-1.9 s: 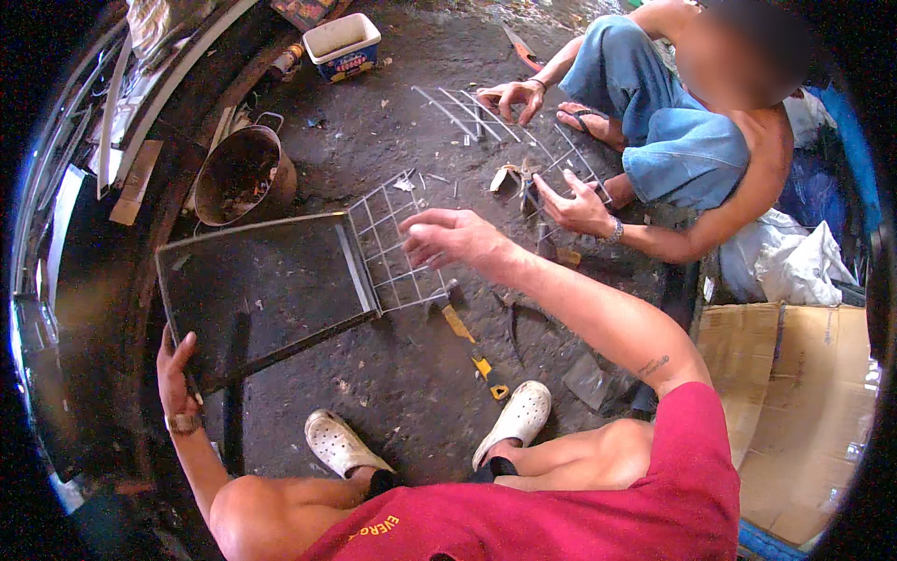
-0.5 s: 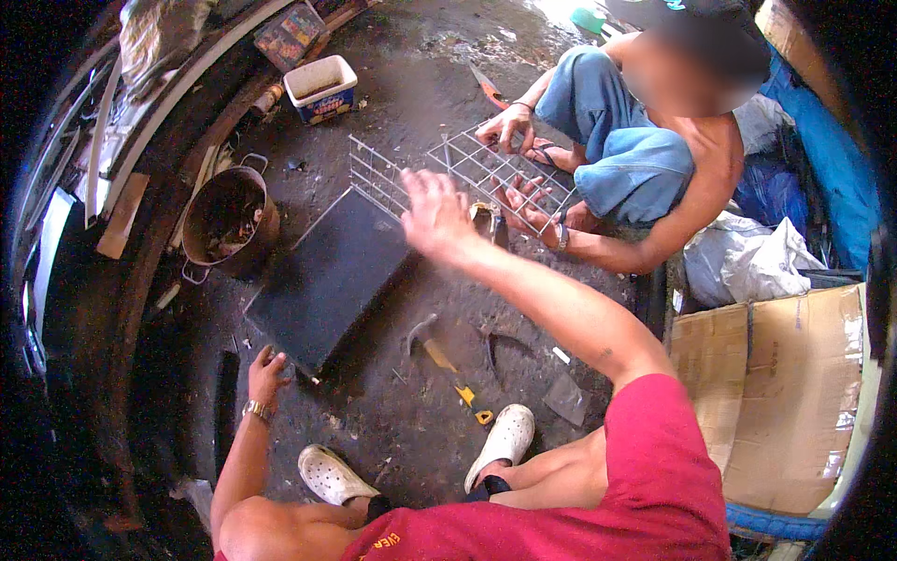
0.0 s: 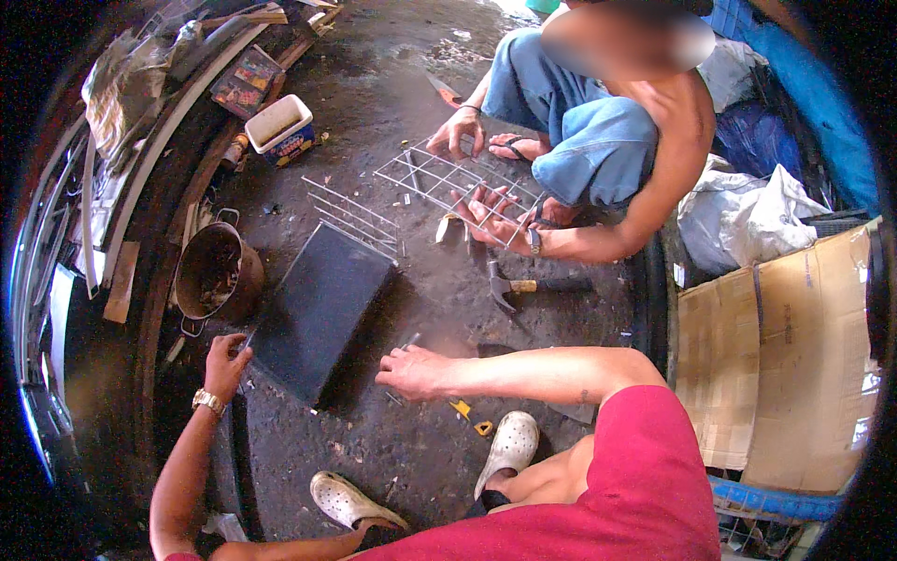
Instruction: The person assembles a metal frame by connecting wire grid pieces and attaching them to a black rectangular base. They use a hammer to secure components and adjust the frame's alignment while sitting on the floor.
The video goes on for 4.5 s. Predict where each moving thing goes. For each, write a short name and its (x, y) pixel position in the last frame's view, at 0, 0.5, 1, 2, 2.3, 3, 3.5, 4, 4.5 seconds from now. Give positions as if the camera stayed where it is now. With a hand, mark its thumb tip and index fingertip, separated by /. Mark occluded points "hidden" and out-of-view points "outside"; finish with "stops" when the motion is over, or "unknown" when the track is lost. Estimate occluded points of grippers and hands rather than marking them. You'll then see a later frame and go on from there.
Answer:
black rectangular base with wire grid end: (320, 311) (317, 313) (316, 317) (324, 300) (332, 296) stops
left hand: (247, 350)/(240, 335) (308, 350)/(304, 339) (271, 361)/(251, 355) (283, 355)/(253, 347) (288, 351)/(264, 334) (287, 350)/(264, 330) (286, 353)/(269, 330) (280, 361)/(268, 337) (276, 363)/(265, 341)
right hand: (400, 388)/(383, 378) (405, 363)/(391, 354) (411, 319)/(399, 303) (343, 264)/(333, 240) (489, 159)/(491, 149) (511, 206)/(509, 197) (464, 324)/(462, 307) (452, 371)/(455, 366) (452, 374)/(454, 366)

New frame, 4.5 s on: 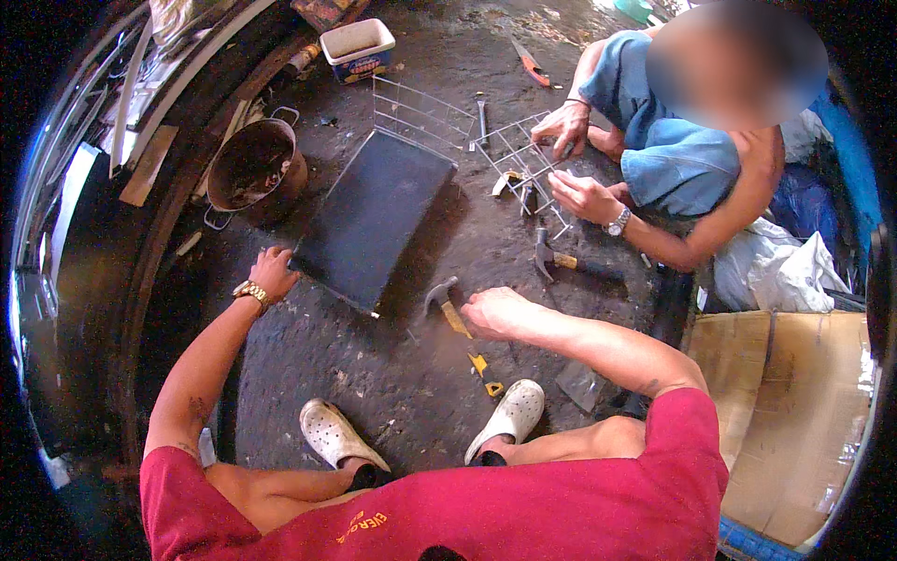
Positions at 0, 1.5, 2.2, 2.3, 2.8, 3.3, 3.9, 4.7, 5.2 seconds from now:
small wire grid piece: (512, 146) (512, 146) (341, 271) (336, 282) (354, 307) (359, 332) (368, 321) (328, 261) (319, 254)
wire grid piece with long prongs: (547, 196) (547, 196) (413, 302) (410, 302) (413, 288) (378, 304) (430, 318) (475, 335) (473, 338)
left hand: (294, 276)/(289, 251) (330, 263)/(325, 253) (313, 284)/(313, 271) (306, 299)/(309, 294) (286, 329)/(310, 339) (308, 270)/(290, 238) (315, 315)/(327, 321) (297, 255)/(314, 237) (273, 251)/(275, 243)
right hand: (478, 326)/(481, 319) (472, 355)/(475, 342) (429, 332)/(423, 316) (429, 330)/(420, 317) (420, 298)/(414, 299) (370, 288)/(374, 288) (439, 279)/(438, 271) (496, 300)/(505, 271) (509, 331)/(494, 296)

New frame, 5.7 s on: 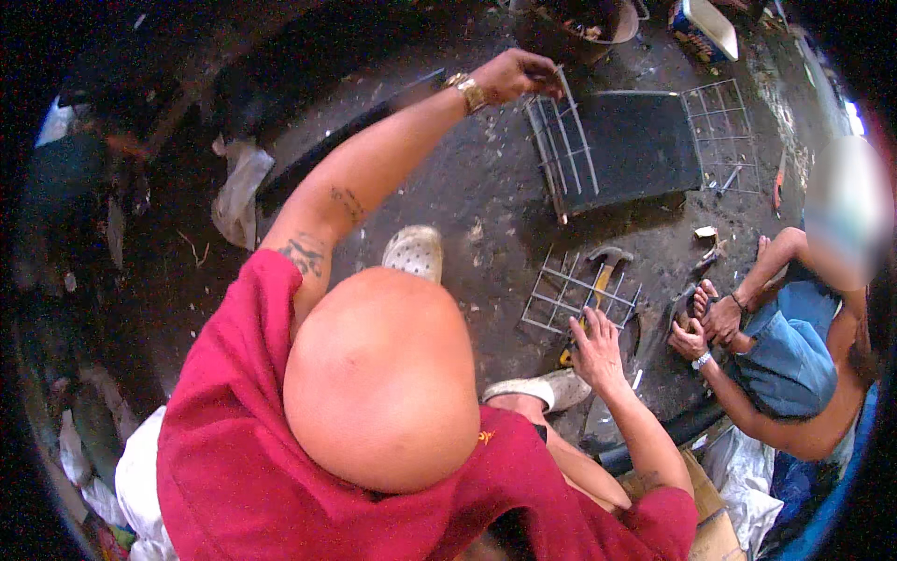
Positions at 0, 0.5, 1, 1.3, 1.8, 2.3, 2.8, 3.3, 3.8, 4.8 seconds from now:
small wire grid piece: (563, 133) (569, 136) (565, 130) (575, 131) (576, 132) (578, 135) (577, 135) (583, 134) stops
wire grid piece with long prongs: (577, 299) (582, 299) (688, 287) (634, 278) (595, 208) (576, 189) (574, 184) (590, 205) (571, 179) (574, 175)
left hand: (549, 91)/(558, 87) (546, 75)/(559, 66) (546, 82)/(559, 72) (560, 87)/(570, 80) (573, 91)/(580, 82) (577, 90)/(584, 82) (577, 89)/(583, 80) (570, 87)/(587, 84) (574, 90)/(594, 89) (562, 87)/(584, 76)
right hand: (579, 350)/(575, 319) (576, 350)/(581, 303) (676, 340)/(680, 285) (627, 334)/(630, 307) (586, 216)/(598, 214) (579, 216)/(578, 218) (583, 212)/(585, 213) (616, 195)/(623, 175) (588, 157)/(604, 161) (589, 244)/(610, 230)

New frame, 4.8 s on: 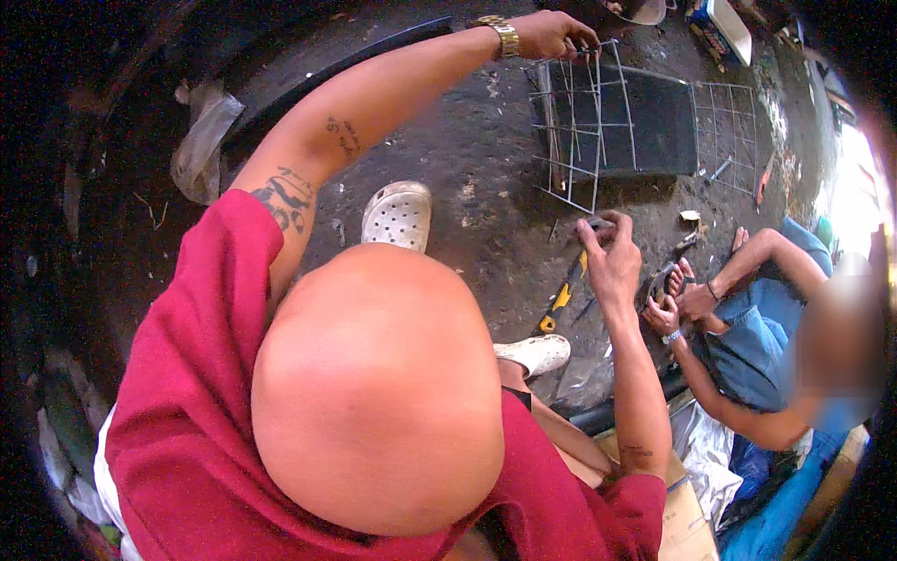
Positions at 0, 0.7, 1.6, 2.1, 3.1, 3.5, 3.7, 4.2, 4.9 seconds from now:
small wire grid piece: (589, 107) (581, 103) (583, 93) (580, 96) (590, 110) (590, 108) (589, 106) (591, 117) (571, 102)
wire grid piece with long prongs: (572, 143) (571, 146) (571, 151) (574, 152) (593, 157) (593, 153) (593, 153) (630, 165) (715, 227)
left hand: (574, 54)/(598, 48) (587, 55)/(592, 50) (585, 50)/(592, 52) (587, 52)/(598, 50) (589, 64)/(607, 50) (587, 58)/(606, 44) (574, 57)/(596, 45) (579, 75)/(612, 58) (577, 68)/(590, 65)
right hand: (587, 217)/(607, 205) (607, 207)/(602, 209) (583, 155)/(595, 153) (612, 120)/(609, 121) (627, 209)/(614, 217) (625, 203)/(615, 209) (623, 203)/(616, 209) (691, 234)/(687, 246) (749, 316)/(734, 308)

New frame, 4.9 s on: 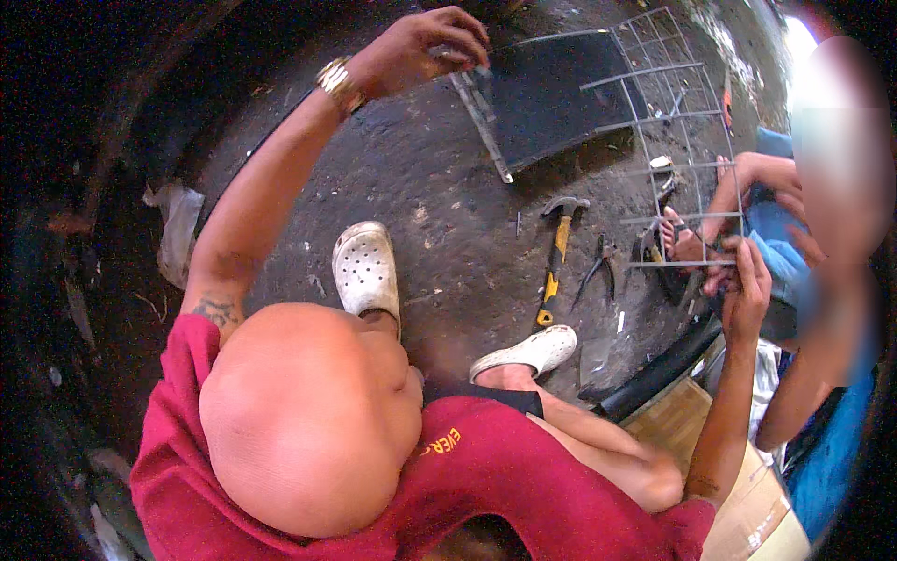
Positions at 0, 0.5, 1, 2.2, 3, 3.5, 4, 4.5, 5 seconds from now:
small wire grid piece: (476, 95) (394, 118) (380, 128) (367, 105) (377, 114) (380, 116) (373, 130) (362, 119) (478, 62)
wire grid piece with long prongs: (676, 165) (643, 161) (541, 182) (541, 182) (435, 108) (434, 110) (432, 114) (427, 117) (510, 140)
left hand: (468, 60)/(481, 52) (355, 80)/(360, 73) (344, 123)/(357, 114) (337, 117)/(346, 106) (355, 125)/(360, 113) (357, 129)/(362, 118) (350, 145)/(357, 131) (271, 124)/(328, 113) (291, 124)/(331, 123)
right hand: (744, 247)/(725, 244) (696, 232)/(675, 224) (648, 268)/(642, 267) (608, 287)/(611, 275) (422, 184)/(419, 147) (417, 188)/(411, 140) (406, 201)/(406, 155) (375, 199)/(388, 150) (519, 60)/(491, 86)

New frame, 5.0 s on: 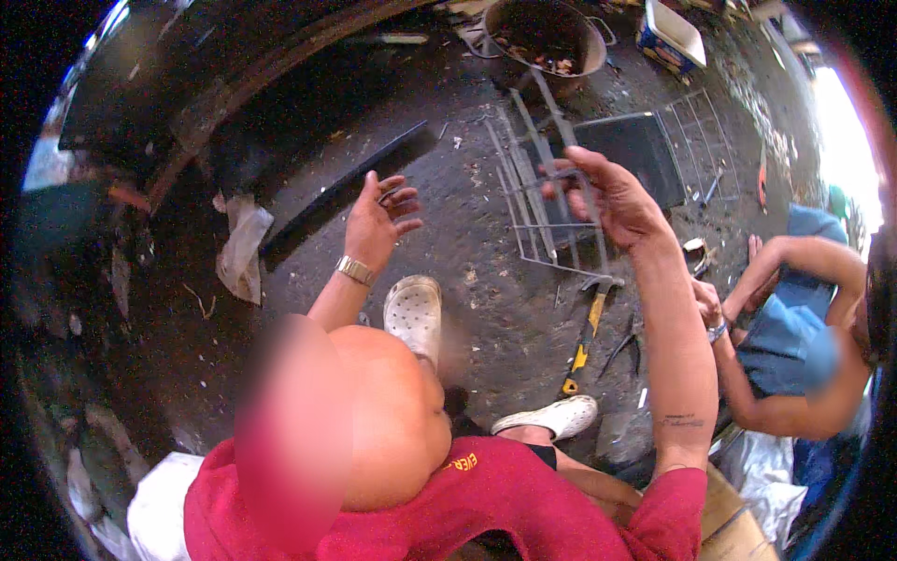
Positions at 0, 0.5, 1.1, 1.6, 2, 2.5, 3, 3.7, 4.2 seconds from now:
small wire grid piece: (535, 147) (550, 159) (549, 158) (554, 161) (556, 160) (563, 163) (564, 162) (549, 155) (563, 159)
wire grid piece with long prongs: (558, 217) (583, 218) (586, 217) (586, 220) (589, 221) (595, 224) (596, 224) (578, 221) (595, 219)
left hand: (368, 174)/(403, 180) (422, 187)/(447, 196) (423, 188)/(448, 198) (458, 192)/(474, 201) (545, 181)/(549, 187) (557, 173)/(564, 178) (557, 174)/(564, 182) (552, 174)/(560, 181) (561, 172)/(569, 182)
right hand: (569, 150)/(545, 169) (584, 153)/(569, 172) (582, 153)/(566, 170) (588, 154)/(567, 172) (590, 157)/(569, 177) (594, 158)/(567, 175) (596, 159)/(568, 175) (582, 167)/(564, 182) (585, 194)/(570, 176)

